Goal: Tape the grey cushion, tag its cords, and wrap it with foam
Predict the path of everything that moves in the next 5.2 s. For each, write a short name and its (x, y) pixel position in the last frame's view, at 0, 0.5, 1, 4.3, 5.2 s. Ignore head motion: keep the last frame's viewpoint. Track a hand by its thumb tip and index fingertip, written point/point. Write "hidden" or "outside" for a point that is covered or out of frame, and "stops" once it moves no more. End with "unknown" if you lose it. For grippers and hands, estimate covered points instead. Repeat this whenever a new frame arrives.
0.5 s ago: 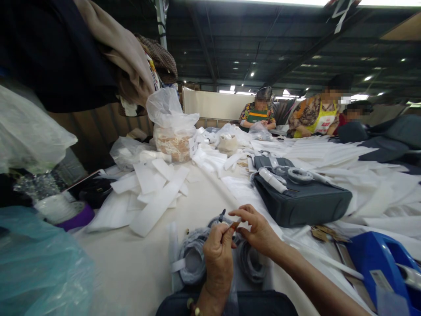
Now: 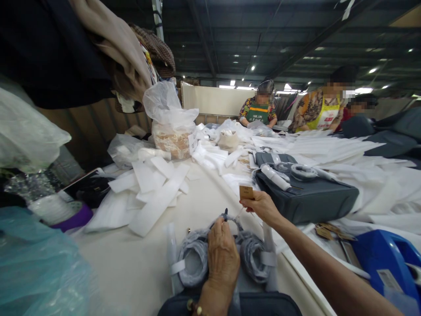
grey cushion with coiled cords: (234, 300) (234, 300) (222, 314) (203, 305) (203, 305)
small brown tag: (246, 192) (232, 222) stops
white foam strip: hidden hidden hidden outside (275, 271)
left hand: (226, 236)/(230, 225) (225, 236)/(229, 226) (194, 242)/(185, 227) unknown
right hand: (240, 200)/(242, 202) (250, 205)/(250, 201) (264, 298)/(255, 267) outside outside/(270, 254)

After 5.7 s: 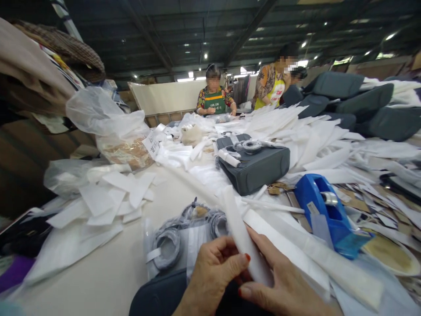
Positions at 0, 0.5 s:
grey cushion with coiled cords: (184, 291) (205, 290)
white foam strip: (245, 239) (296, 263)
left hand: (250, 254)/(251, 251) (243, 315)/(264, 277)
right hand: (242, 278)/(239, 232) (295, 252)/(280, 242)

